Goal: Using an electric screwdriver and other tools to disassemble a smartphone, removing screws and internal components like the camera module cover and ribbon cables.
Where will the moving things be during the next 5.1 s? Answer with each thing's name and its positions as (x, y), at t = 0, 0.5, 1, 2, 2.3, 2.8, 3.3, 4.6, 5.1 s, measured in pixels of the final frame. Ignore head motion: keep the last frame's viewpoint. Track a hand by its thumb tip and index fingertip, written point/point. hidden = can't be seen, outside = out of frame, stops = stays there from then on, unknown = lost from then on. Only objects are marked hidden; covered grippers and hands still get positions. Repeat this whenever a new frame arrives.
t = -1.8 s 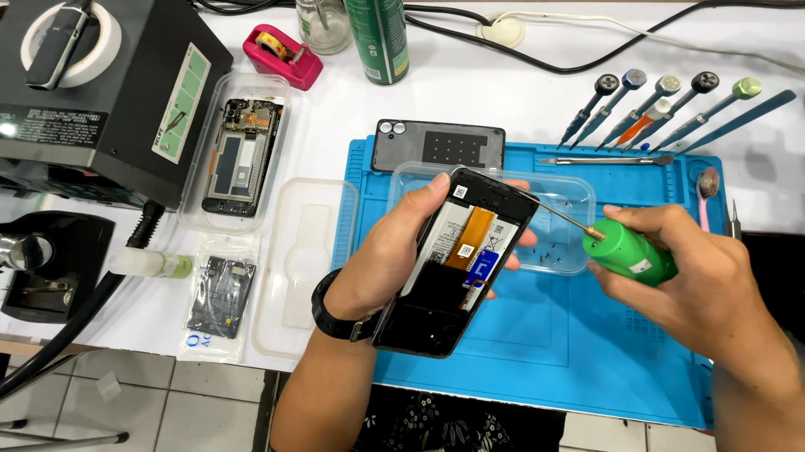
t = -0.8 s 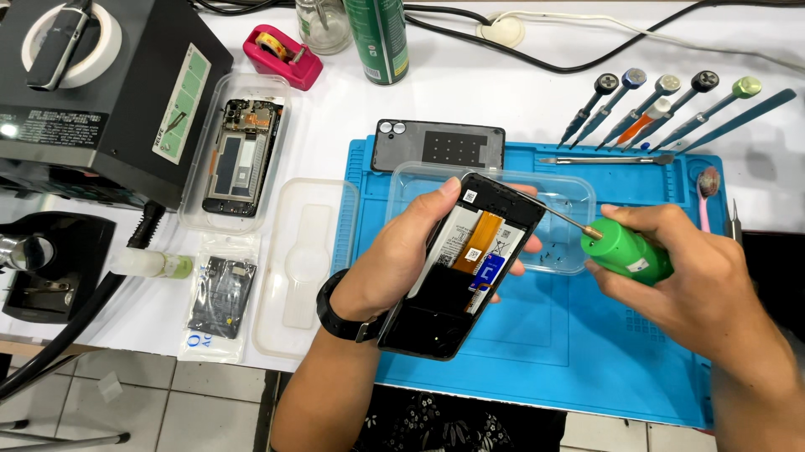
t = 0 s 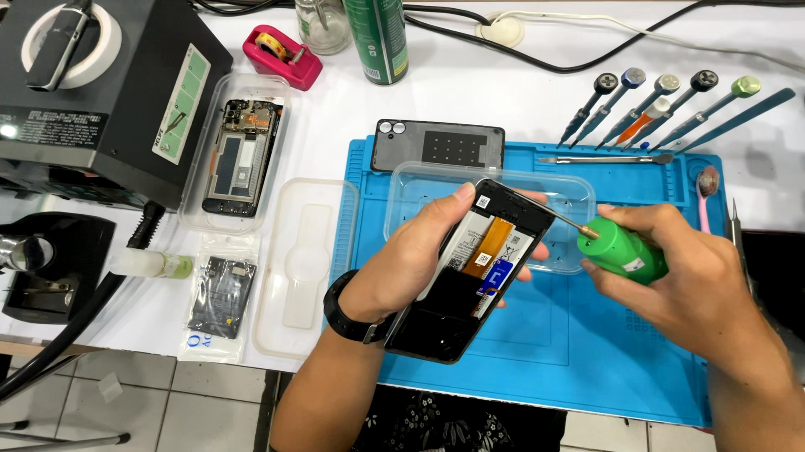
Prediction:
black smartphone with exposed battery: (470, 271) (475, 274) (476, 279) (476, 270) (477, 269) (479, 271) (479, 270) (524, 228) (512, 233)
green electric screwdriver: (621, 251) (620, 253) (615, 258) (643, 243) (597, 267) (598, 264) (620, 246) (564, 317) (559, 317)
left hand: (470, 186)/(541, 202) (480, 191)/(549, 208) (488, 192)/(555, 217) (474, 182)/(548, 198) (475, 183)/(549, 195) (477, 182)/(550, 195) (472, 181)/(548, 195) (507, 212)/(499, 212) (476, 190)/(474, 193)
right hand: (592, 274)/(612, 214) (592, 276)/(609, 214) (588, 276)/(603, 219) (597, 261)/(647, 194) (566, 286)/(589, 226) (566, 281)/(589, 220) (581, 265)/(619, 204) (528, 338)/(505, 279) (524, 340)/(499, 282)

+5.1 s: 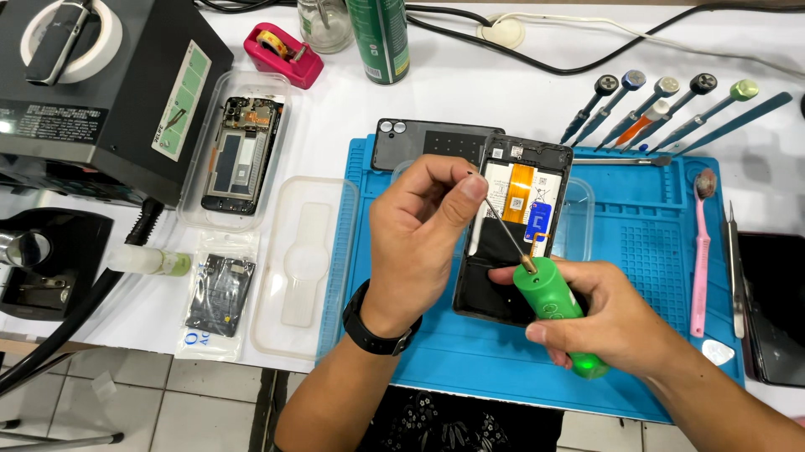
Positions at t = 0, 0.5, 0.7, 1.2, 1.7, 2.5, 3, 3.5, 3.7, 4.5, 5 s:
black smartphone with exposed battery: (512, 229) (522, 221) (533, 218) (521, 225) (528, 260) (410, 218) (412, 221) (411, 225) (416, 228) (493, 202) (543, 266)
green electric screwdriver: (557, 311) (570, 302) (580, 300) (572, 311) (587, 339) (555, 299) (551, 300) (553, 300) (554, 299) (630, 292) (670, 284)
left hand: (478, 182)/(476, 185) (365, 200)/(394, 224) (400, 401)/(394, 408) (369, 410)/(362, 441) (466, 161)/(540, 138) (303, 171)/(368, 106) (393, 168)/(386, 112) (384, 171)/(390, 115) (390, 169)/(405, 112) (367, 188)/(409, 118) (518, 216)/(582, 237)
right hand: (523, 334)/(498, 277) (533, 319)/(507, 264) (543, 315)/(516, 262) (539, 327)/(507, 273) (553, 373)/(516, 312) (531, 326)/(524, 236) (528, 325)/(519, 235) (529, 324)/(521, 236) (531, 322)/(525, 233) (626, 283)/(566, 229) (643, 276)/(606, 224)

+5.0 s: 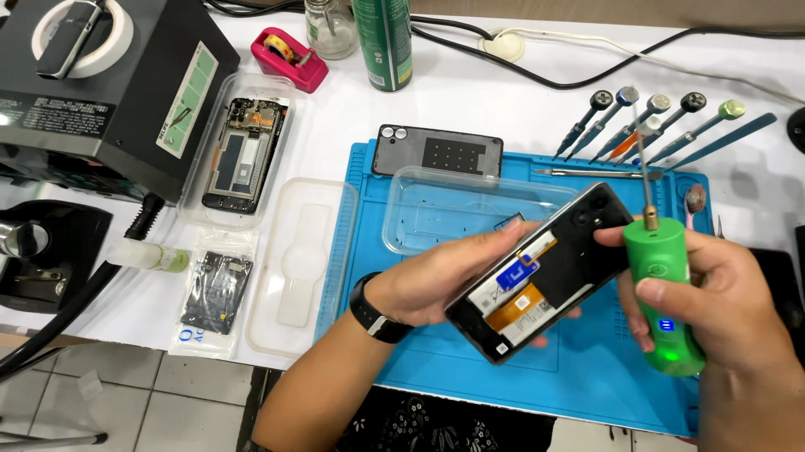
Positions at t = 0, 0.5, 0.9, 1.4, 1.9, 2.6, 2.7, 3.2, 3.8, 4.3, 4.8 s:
black smartphone with exposed battery: (541, 272) (454, 186) (457, 189) (465, 197) (470, 199) (469, 200) (468, 199) (458, 193) (444, 189) (410, 177) (358, 173)
green electric screwdriver: (663, 294) (562, 316) (540, 327) (539, 326) (539, 324) (538, 326) (536, 324) (537, 326) (537, 326) (535, 329) (520, 338)
left hand: (518, 223)/(579, 245) (407, 148)/(495, 151) (417, 150)/(499, 155) (433, 157)/(511, 169) (436, 158)/(514, 172) (435, 157)/(514, 173) (432, 157)/(511, 169) (415, 156)/(498, 159) (392, 156)/(472, 143) (358, 162)/(433, 127) (295, 177)/(368, 120)
right hand: (638, 285)/(602, 234) (536, 343)/(526, 274) (527, 354)/(502, 290) (526, 352)/(497, 292) (526, 346)/(499, 290) (523, 350)/(497, 293) (524, 347)/(496, 292) (522, 350)/(498, 293) (521, 353)/(500, 292) (521, 355)/(500, 296) (501, 362)/(483, 313)

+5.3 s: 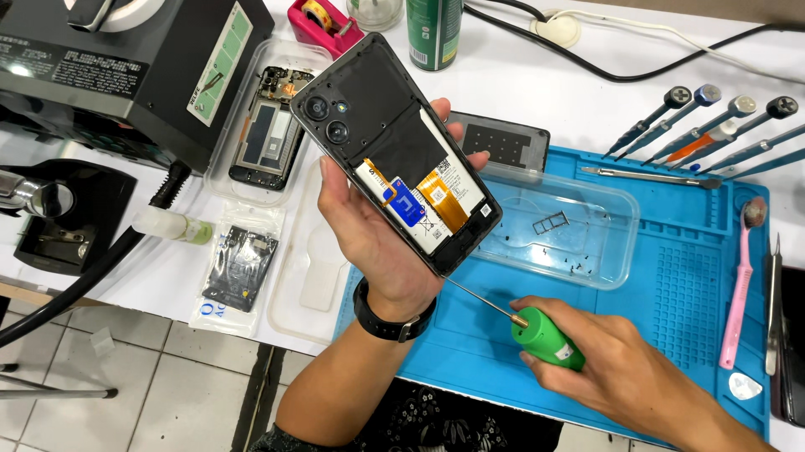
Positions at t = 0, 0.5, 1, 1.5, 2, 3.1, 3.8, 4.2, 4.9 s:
black smartphone with exposed battery: (398, 156) (392, 159) (382, 160) (389, 157) (399, 159) (407, 163) (421, 168) (438, 175) (468, 182)
green electric screwdriver: (547, 342) (540, 342) (535, 343) (539, 345) (534, 347) stops
left hand: (326, 164)/(410, 102) (321, 176)/(395, 108) (311, 181)/(376, 103) (317, 175)/(386, 100) (330, 177)/(402, 105) (340, 181)/(415, 112) (346, 178)/(439, 114) (369, 184)/(458, 121) (403, 180)/(501, 132)
right hand: (526, 363)/(511, 313) (514, 365)/(501, 319) (508, 367)/(499, 328) (511, 370)/(499, 327) (509, 372)/(501, 332) (506, 369)/(503, 298) (505, 368)/(498, 308) (503, 366)/(500, 310) (507, 363)/(507, 304)

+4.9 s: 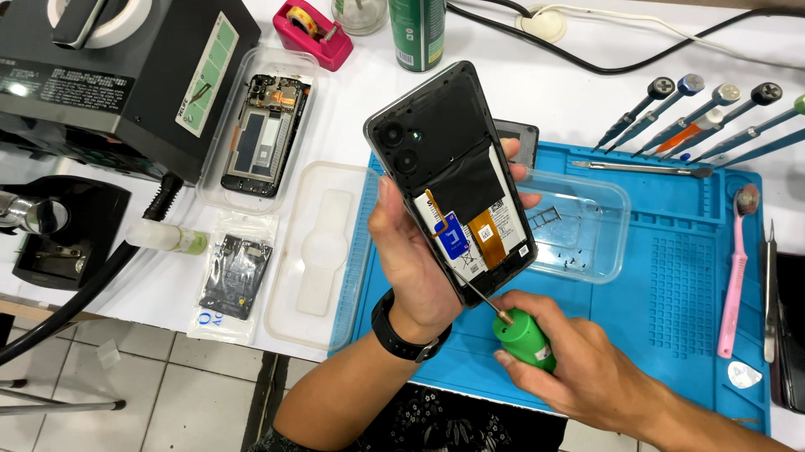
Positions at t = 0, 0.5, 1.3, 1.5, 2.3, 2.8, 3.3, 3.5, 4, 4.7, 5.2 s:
black smartphone with exposed battery: (450, 183) (459, 187) (455, 186) (440, 179) (459, 184) (473, 191) (504, 208) (495, 202) (463, 185) (449, 178) (469, 188)
green electric screwdriver: (525, 342) (527, 340) (524, 345) (529, 344) (535, 342) (535, 341) (545, 337) (541, 339) (533, 343) stops
left hand: (385, 184)/(482, 132) (395, 186)/(494, 136) (394, 191)/(486, 133) (374, 181)/(469, 126) (398, 184)/(497, 138) (411, 186)/(512, 144) (451, 199)/(536, 160) (437, 194)/(529, 155) (389, 173)/(499, 135) (379, 168)/(477, 122) (403, 177)/(506, 140)
right hand: (502, 361)/(500, 302) (503, 360)/(499, 303) (505, 367)/(526, 302) (504, 369)/(523, 304) (515, 364)/(525, 305) (515, 362)/(528, 305) (520, 357)/(541, 296) (519, 360)/(536, 301) (514, 363)/(521, 310) (514, 368)/(515, 314) (516, 363)/(525, 310)

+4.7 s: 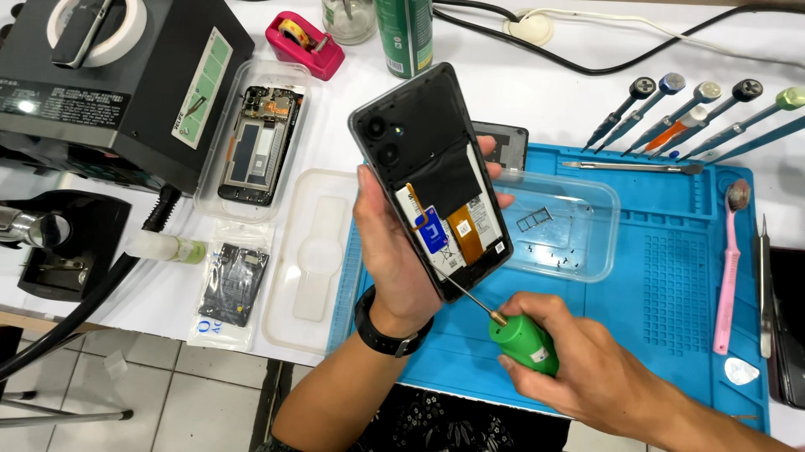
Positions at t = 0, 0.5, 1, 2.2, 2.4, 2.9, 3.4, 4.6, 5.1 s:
black smartphone with exposed battery: (431, 182) (451, 191) (453, 190) (447, 188) (479, 202) (439, 185) (473, 199) (431, 179) (495, 207)
green electric screwdriver: (525, 345) (528, 341) (527, 340) (526, 342) (535, 338) (526, 346) (532, 339) (524, 347) (540, 335)
left hand: (362, 174)/(457, 126) (386, 182)/(486, 143) (385, 175)/(492, 143) (379, 180)/(480, 136) (417, 188)/(513, 156) (372, 176)/(469, 131) (409, 184)/(511, 155) (361, 174)/(462, 129) (439, 187)/(535, 171)
right hand: (507, 368)/(507, 314) (509, 363)/(517, 310) (510, 363)/(517, 309) (507, 364)/(514, 312) (511, 356)/(526, 299) (507, 368)/(508, 318) (509, 360)/(521, 304) (505, 369)/(504, 316) (515, 354)/(532, 297)

